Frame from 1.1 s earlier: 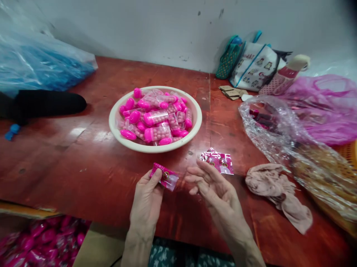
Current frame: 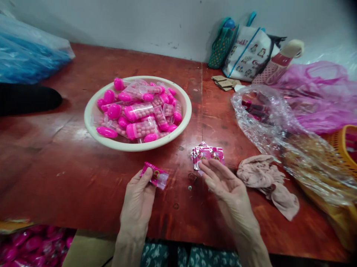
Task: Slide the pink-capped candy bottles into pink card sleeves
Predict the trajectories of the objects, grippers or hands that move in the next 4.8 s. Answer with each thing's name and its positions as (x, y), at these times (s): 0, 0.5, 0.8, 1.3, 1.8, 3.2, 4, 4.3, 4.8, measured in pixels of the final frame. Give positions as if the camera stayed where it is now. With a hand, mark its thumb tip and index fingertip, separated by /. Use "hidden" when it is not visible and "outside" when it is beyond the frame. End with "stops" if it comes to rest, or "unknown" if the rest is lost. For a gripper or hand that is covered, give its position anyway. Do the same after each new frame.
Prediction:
pink printed sleeve: (155, 176) (156, 175) (157, 175) (159, 175) (172, 187) (205, 180) (185, 178) (175, 184) (119, 182)
beige cloth rag: (267, 182) (267, 182) (267, 182) (263, 172) (262, 179) stops
left hand: (153, 168)/(151, 167) (154, 167)/(152, 165) (154, 168)/(153, 165) (157, 169)/(154, 165) (176, 176)/(172, 173) (203, 158)/(206, 154) (178, 169)/(174, 171) (172, 182)/(166, 189) (106, 175)/(108, 172)
right hand: (211, 180)/(215, 161) (237, 179)/(243, 161) (238, 183)/(242, 157) (267, 169)/(276, 162) (271, 180)/(279, 163) (217, 189)/(213, 184) (197, 178)/(196, 196) (187, 180)/(186, 196) (146, 117)/(145, 116)

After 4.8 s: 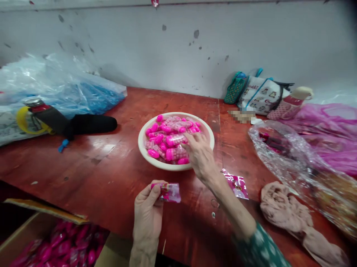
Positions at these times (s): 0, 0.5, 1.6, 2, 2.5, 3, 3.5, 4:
pink printed sleeve: (167, 192) (151, 186) (164, 185) (167, 186) (179, 182) (187, 183) (190, 182) (205, 183)
pink-capped candy bottle: (176, 139) (172, 141) (185, 189) (191, 197) (195, 198) (201, 198) (202, 201) (205, 206)
left hand: (161, 185)/(159, 183) (142, 182)/(143, 181) (165, 182)/(165, 180) (175, 185)/(162, 176) (184, 186)/(192, 184) (192, 190)/(198, 190) (196, 193)/(200, 188) (206, 202)/(209, 196)
right hand: (187, 145)/(184, 144) (178, 141)/(175, 139) (190, 202)/(189, 181) (191, 204)/(190, 189) (195, 206)/(197, 194) (201, 207)/(203, 196) (200, 206)/(202, 197) (208, 194)/(203, 190)

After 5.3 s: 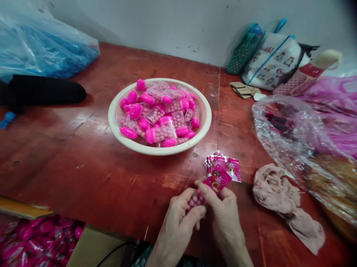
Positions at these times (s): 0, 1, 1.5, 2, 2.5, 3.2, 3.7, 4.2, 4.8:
pink printed sleeve: (216, 180) (210, 174) (207, 172) (204, 167) (207, 177) (186, 170) (186, 171) (189, 178) (195, 182)
pink-capped candy bottle: (197, 198) (195, 192) (195, 191) (200, 187) (198, 195) (188, 195) (194, 194) (197, 198) (195, 204)
left hand: (205, 206)/(207, 209) (201, 191)/(201, 188) (201, 191)/(201, 186) (199, 189)/(198, 174) (189, 182)/(198, 180) (190, 180)/(195, 181) (193, 178)/(201, 179) (194, 183)/(208, 191) (203, 195)/(205, 204)
right hand: (200, 185)/(198, 186) (204, 183)/(198, 188) (198, 182)/(196, 191) (198, 186)/(196, 184) (197, 192)/(195, 188) (183, 210)/(185, 191) (197, 206)/(192, 194) (203, 208)/(192, 202) (209, 185)/(207, 186)

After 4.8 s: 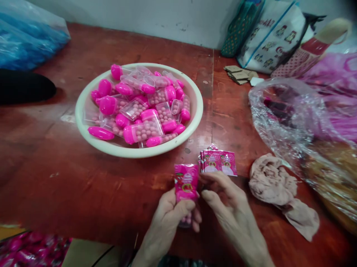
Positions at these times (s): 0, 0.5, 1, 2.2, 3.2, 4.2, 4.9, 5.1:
pink printed sleeve: (186, 183) (198, 184) (209, 175) (192, 185) (179, 192) (185, 190) (180, 189) (184, 192)
pink-capped candy bottle: (186, 208) (195, 209) (182, 196) (175, 185) (174, 181) stops
left hand: (195, 199)/(197, 207) (205, 199)/(203, 212) (188, 187)/(191, 187) (177, 179)/(176, 166) (171, 182)/(172, 182) (176, 187)/(170, 182) (164, 187)/(163, 197) (172, 194)/(173, 195)
right hand: (200, 189)/(199, 188) (201, 177)/(198, 186) (215, 168)/(211, 176) (203, 184)/(201, 181) (192, 193)/(191, 188) (196, 188)/(194, 183) (195, 189)/(189, 179) (191, 189)/(185, 185)

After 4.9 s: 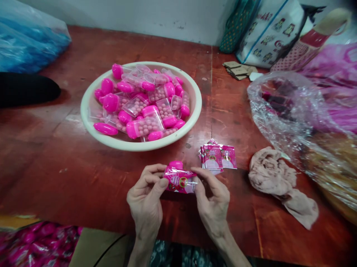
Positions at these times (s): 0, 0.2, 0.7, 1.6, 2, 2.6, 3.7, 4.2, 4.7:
pink printed sleeve: (181, 179) (185, 182) (181, 182) (179, 189) (183, 206) (184, 198) (142, 189) (163, 240) (170, 263)
pink-capped candy bottle: (176, 167) (176, 167) (176, 167) (176, 167) (176, 167) (176, 167) (173, 179) (163, 183) (163, 183)
left hand: (165, 178)/(165, 186) (173, 183)/(174, 184) (172, 180)/(175, 181) (171, 194)/(173, 197) (171, 214)/(171, 217) (179, 211)/(182, 203) (141, 187)/(136, 181) (161, 227)/(160, 232) outside/(174, 256)
right hand: (195, 180)/(190, 170) (191, 180)/(186, 177) (185, 183)/(185, 180) (185, 185)/(178, 180) (177, 196)/(179, 193) (177, 196)/(175, 185) (171, 182)/(179, 167) (158, 211)/(159, 217) (165, 219)/(172, 232)

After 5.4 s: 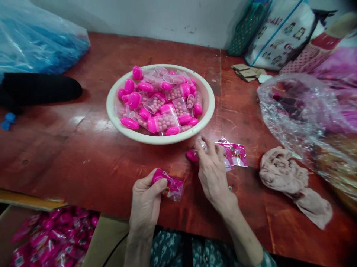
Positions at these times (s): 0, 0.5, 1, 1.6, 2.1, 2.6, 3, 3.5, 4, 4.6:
pink printed sleeve: (168, 185) (165, 178) (167, 181) (161, 176) (165, 176) (168, 180) (170, 180) (167, 177) (167, 183) (169, 181)
pink-capped candy bottle: (197, 156) (192, 166) (192, 166) (190, 168) (191, 175) (194, 185) (194, 187) (189, 183) (183, 191) (186, 188)
left hand: (167, 179)/(164, 177) (163, 176)/(163, 172) (152, 171)/(160, 167) (152, 168)/(152, 171) (157, 167)/(158, 169) (162, 167)/(163, 169) (170, 169)/(170, 171) (171, 170)/(167, 169) (167, 169)/(169, 175) (174, 179)/(174, 180)
right hand: (202, 158)/(194, 143) (179, 177)/(183, 180) (175, 177)/(176, 187) (192, 168)/(192, 162) (189, 177)/(190, 177) (187, 186)/(185, 183) (188, 189)/(185, 187) (188, 182)/(182, 177) (184, 187)/(179, 184) (189, 183)/(186, 180)

